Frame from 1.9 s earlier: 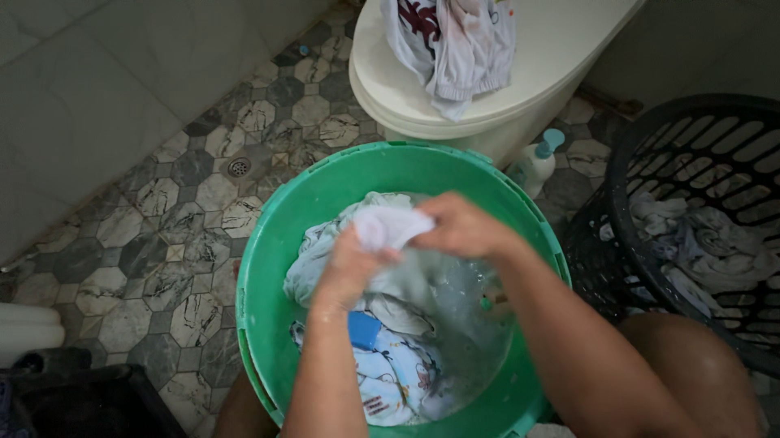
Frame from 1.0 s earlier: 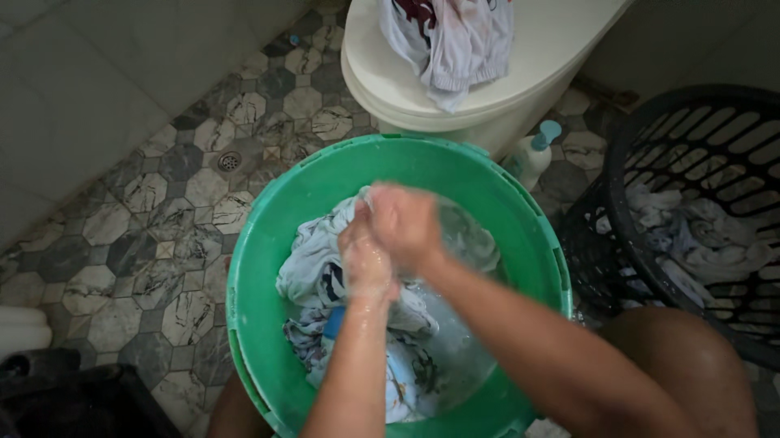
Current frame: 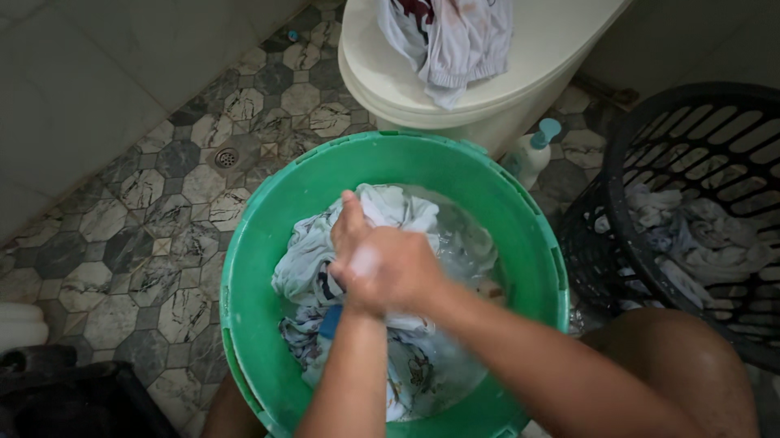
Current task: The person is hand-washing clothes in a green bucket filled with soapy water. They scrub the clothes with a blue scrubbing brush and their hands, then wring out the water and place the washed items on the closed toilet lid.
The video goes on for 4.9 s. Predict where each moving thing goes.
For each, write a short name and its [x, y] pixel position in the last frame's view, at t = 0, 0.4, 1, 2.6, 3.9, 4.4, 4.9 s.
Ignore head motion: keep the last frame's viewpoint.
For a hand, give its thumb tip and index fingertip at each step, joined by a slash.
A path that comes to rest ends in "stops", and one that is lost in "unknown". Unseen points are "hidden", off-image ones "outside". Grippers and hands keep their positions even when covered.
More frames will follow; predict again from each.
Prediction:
small white cloth: [364, 259] [391, 232] [452, 183] [382, 248] hidden hidden hidden
blue scrubbing brush: [330, 321] [330, 321] [330, 321] [330, 321] [366, 327] [345, 333] [462, 227]
left hand: [347, 202]/[373, 216] [354, 201]/[379, 207] [437, 261]/[424, 240] [403, 279]/[397, 233] [382, 334]/[376, 310] [342, 348]/[345, 317] [456, 219]/[448, 197]
right hand: [385, 211]/[391, 199] [376, 185]/[381, 189] [476, 133]/[488, 118] [388, 255]/[373, 235] [542, 175]/[546, 142] [426, 267]/[419, 248] [457, 209]/[443, 192]

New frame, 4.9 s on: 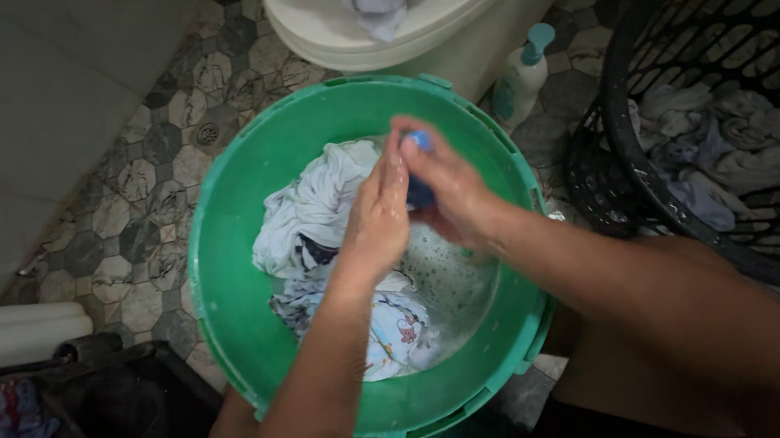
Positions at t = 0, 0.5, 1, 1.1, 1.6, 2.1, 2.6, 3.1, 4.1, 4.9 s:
blue scrubbing brush: [419, 168] [485, 84] [474, 80] [473, 81] [442, 74] [458, 53] [455, 66] [457, 66] [438, 194] [462, 155]
gray patterned garment: hidden hidden hidden [457, 259] [422, 218] [399, 198] [317, 198] stops
white garment with orange and light blue patches: hidden hidden hidden hidden hidden hidden [425, 259] [341, 191] [384, 163] [362, 167]
left hand: [403, 161]/[399, 134] [434, 247]/[429, 239] [440, 285]/[434, 282] [427, 263]/[423, 256] [348, 220]/[327, 203] [335, 197]/[321, 185] [424, 250]/[424, 243] [310, 142]/[324, 128] [313, 172]/[361, 167] [239, 171]/[220, 170]
right hand: [406, 147]/[398, 128] [485, 55]/[486, 34] [480, 61]/[476, 40] [476, 66]/[472, 45] [438, 81]/[438, 52] [444, 62]/[446, 35] [440, 74]/[444, 43] [439, 68]/[441, 46] [425, 149]/[386, 122] [430, 158]/[387, 104]

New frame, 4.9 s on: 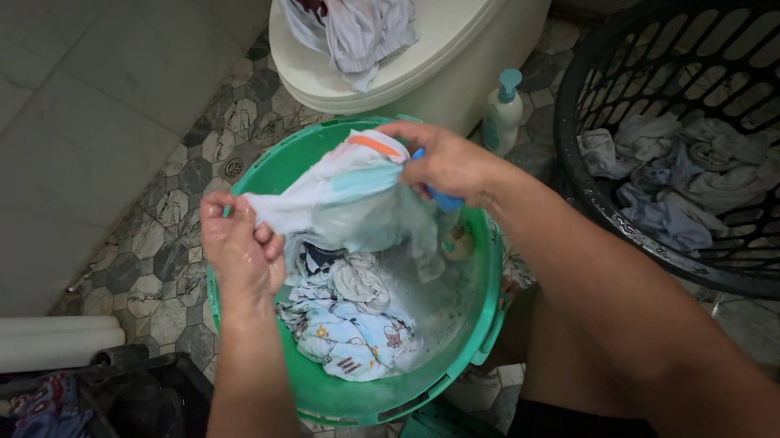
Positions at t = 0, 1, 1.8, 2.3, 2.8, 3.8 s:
blue scrubbing brush: [436, 185] [413, 194] [402, 187] [405, 187] [408, 187] hidden
white garment with orange and light blue patches: [347, 195] [356, 183] [314, 244] [331, 235] [317, 247] [301, 221]
left hand: [251, 198]/[236, 198] [345, 198]/[370, 182] [311, 227]/[325, 215] [276, 222]/[277, 209] [291, 224]/[309, 199] [280, 214]/[306, 183]
right hand: [399, 186]/[366, 145] [387, 174]/[351, 139] [379, 173]/[378, 140] [400, 246]/[396, 218] [394, 166]/[398, 160] [321, 196]/[316, 192]

